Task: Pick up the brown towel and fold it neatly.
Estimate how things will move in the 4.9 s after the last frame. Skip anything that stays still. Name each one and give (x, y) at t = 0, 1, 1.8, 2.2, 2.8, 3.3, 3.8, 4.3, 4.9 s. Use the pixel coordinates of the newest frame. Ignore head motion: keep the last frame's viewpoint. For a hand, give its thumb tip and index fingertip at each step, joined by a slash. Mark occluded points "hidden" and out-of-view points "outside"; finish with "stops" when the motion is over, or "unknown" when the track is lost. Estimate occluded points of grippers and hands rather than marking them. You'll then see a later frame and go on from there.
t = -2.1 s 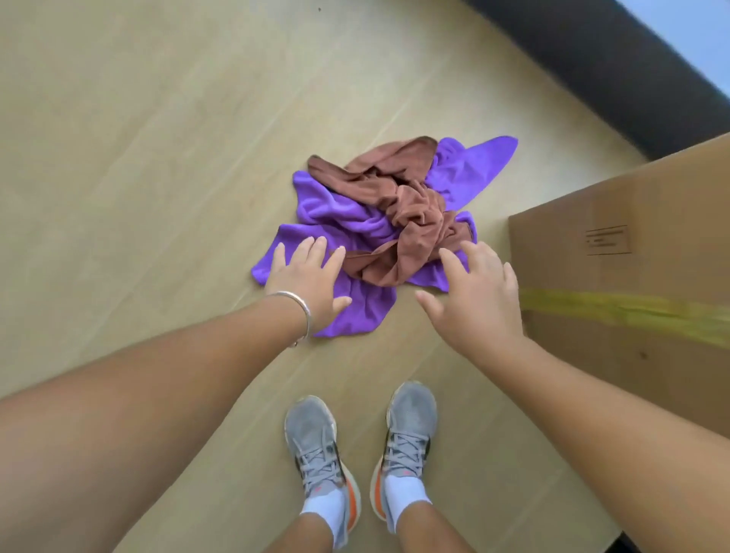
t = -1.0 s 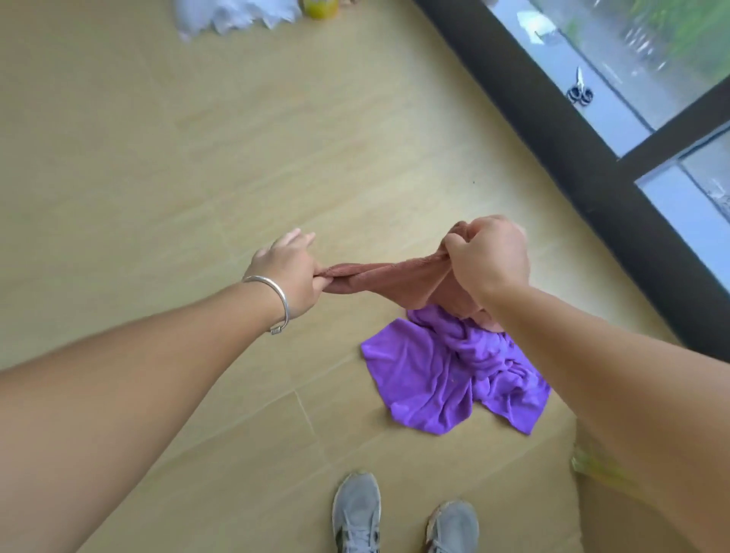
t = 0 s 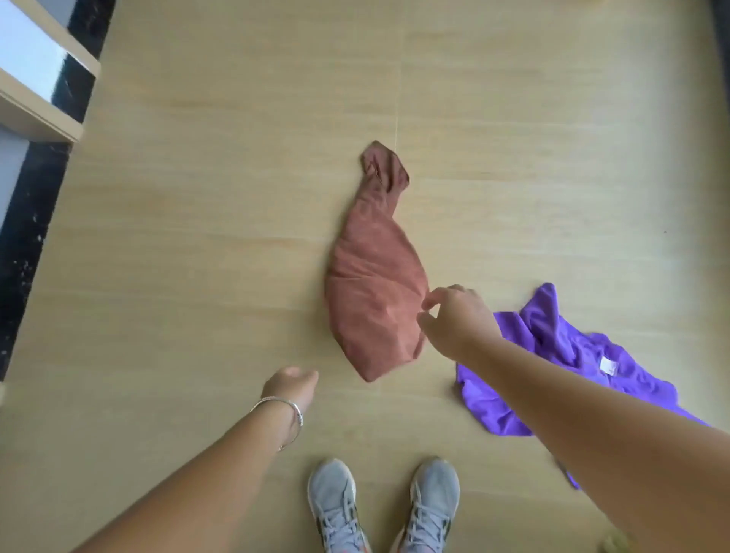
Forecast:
brown towel: (374, 279) (372, 287) (361, 294) (353, 343) (290, 29) outside (336, 306) (351, 382) (360, 346)
left hand: (315, 377)/(313, 378) (369, 377)/(374, 358) (314, 382)/(318, 377) (266, 449)/(262, 441) outside outside (235, 422)/(242, 418) (269, 438)/(274, 439) (301, 283)/(299, 283)
right hand: (424, 314)/(421, 308) (440, 347)/(436, 334) (459, 345)/(453, 343) (487, 398)/(464, 385) outside outside (464, 407)/(468, 406) (445, 423)/(445, 427) (417, 276)/(418, 277)

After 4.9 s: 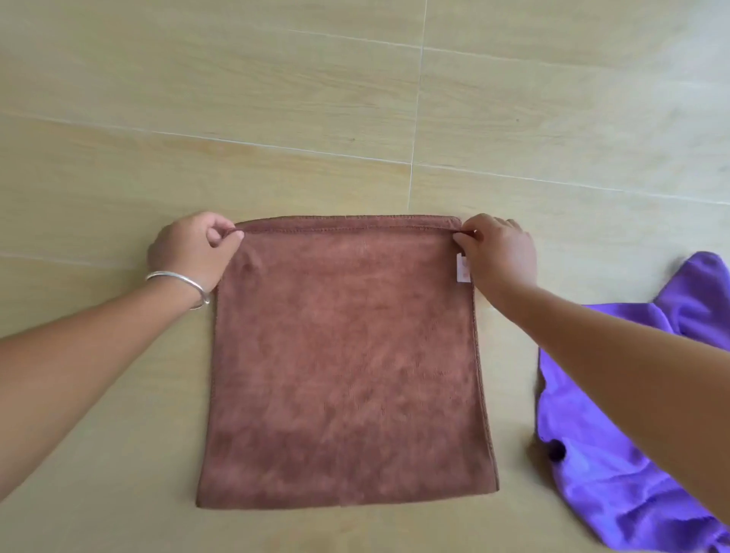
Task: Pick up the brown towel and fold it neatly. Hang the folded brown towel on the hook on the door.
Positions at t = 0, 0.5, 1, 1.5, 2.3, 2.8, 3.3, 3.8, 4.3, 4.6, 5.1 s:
brown towel: (348, 365) (349, 354) (343, 255) (345, 258) hidden hidden hidden hidden hidden hidden hidden
left hand: (237, 237)/(231, 237) (307, 340)/(297, 288) (287, 304)/(283, 255) (259, 386)/(278, 355) unknown
right hand: (462, 235)/(463, 237) (405, 337)/(405, 291) (398, 331)/(387, 291) (427, 379)/(411, 348) unknown

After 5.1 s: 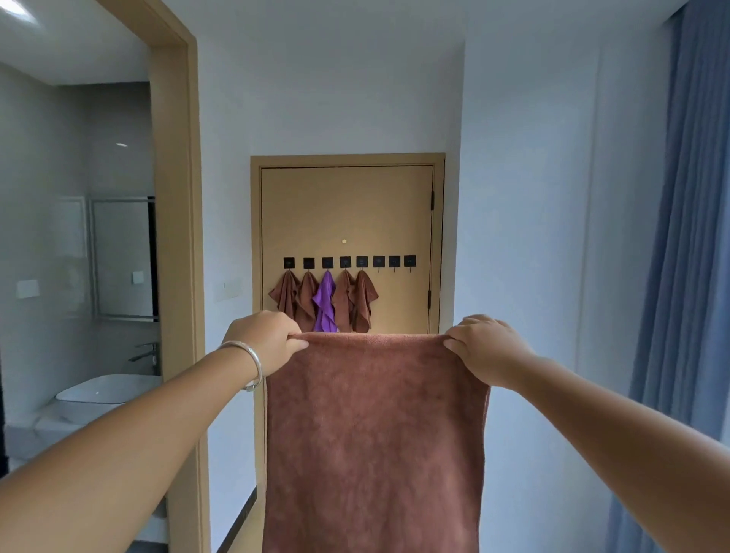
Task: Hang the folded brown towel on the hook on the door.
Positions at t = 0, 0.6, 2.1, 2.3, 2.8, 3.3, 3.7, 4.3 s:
brown towel: (374, 445) (384, 364) (374, 306) (374, 303) (381, 293) stops
left hand: (307, 335)/(291, 350) (339, 305)/(328, 316) (352, 280)/(350, 285) (351, 277)/(353, 277) (356, 273)/(369, 270) (359, 269)/(371, 265) (369, 274)/(372, 277) (371, 283)/(370, 284)
right hand: (450, 335)/(448, 347) (427, 307)/(427, 316) (401, 280)/(402, 286) (399, 278)/(400, 283) (402, 268)/(394, 267) (393, 268)/(386, 267) (385, 278)/(384, 278) (386, 283)/(384, 285)

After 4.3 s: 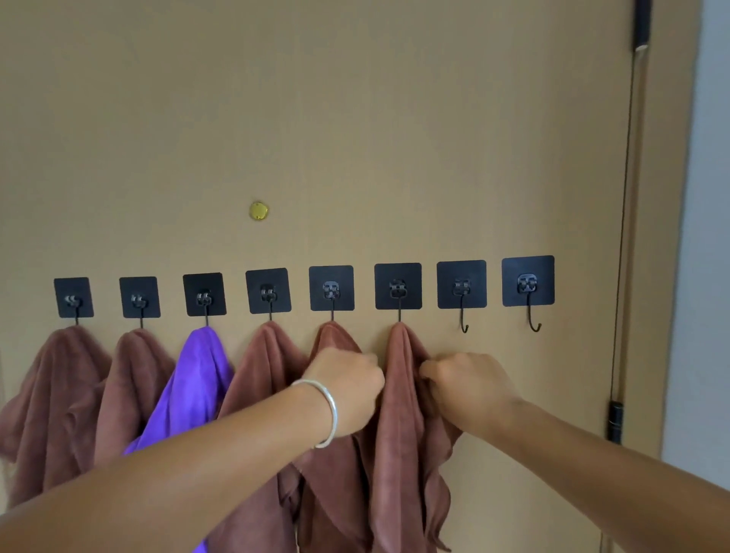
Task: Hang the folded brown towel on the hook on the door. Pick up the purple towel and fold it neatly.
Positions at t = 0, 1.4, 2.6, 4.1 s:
brown towel: (408, 445) (439, 434) hidden hidden

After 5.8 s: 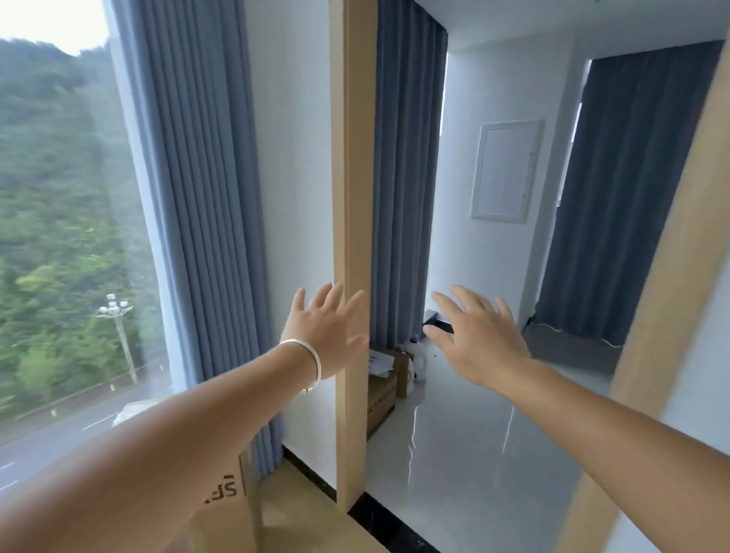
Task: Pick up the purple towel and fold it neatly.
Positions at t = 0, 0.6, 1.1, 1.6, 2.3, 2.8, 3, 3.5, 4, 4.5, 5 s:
left hand: (372, 332)/(365, 287) (152, 363)/(127, 326) outside outside outside outside outside outside unknown
right hand: (432, 326)/(439, 293) (218, 335)/(212, 310) (82, 414)/(71, 395) outside outside outside outside outside outside outside outside

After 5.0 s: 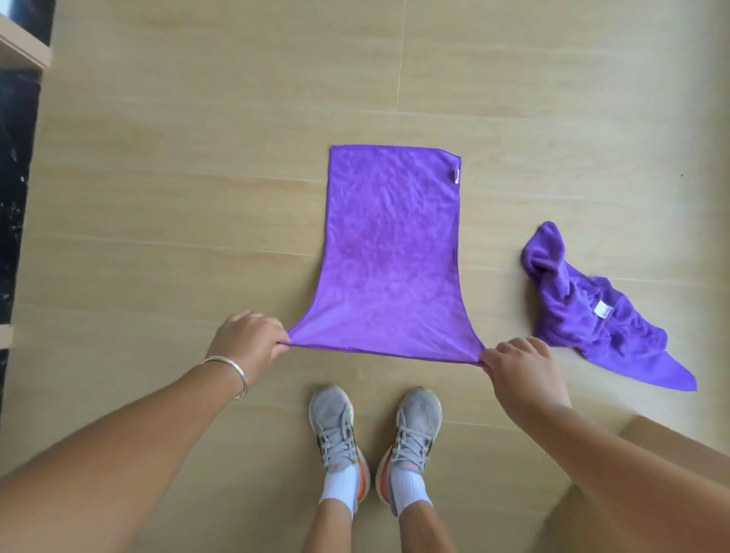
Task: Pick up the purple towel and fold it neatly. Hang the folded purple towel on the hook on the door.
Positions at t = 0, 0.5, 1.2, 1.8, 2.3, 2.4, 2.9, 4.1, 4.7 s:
purple towel: (391, 257) (387, 253) (388, 240) (387, 211) (387, 210) (384, 211) (384, 240) hidden hidden
left hand: (290, 340)/(290, 340) (310, 248)/(312, 246) (360, 237)/(361, 211) (357, 251)/(361, 225) (338, 258)/(341, 246) (334, 262)/(336, 248) (298, 229)/(305, 202) unknown
right hand: (502, 386)/(495, 384) (480, 252)/(473, 250) (421, 231)/(422, 211) (407, 261)/(406, 233) (433, 269)/(427, 252) (432, 267)/(430, 249) (460, 230)/(458, 205) unknown

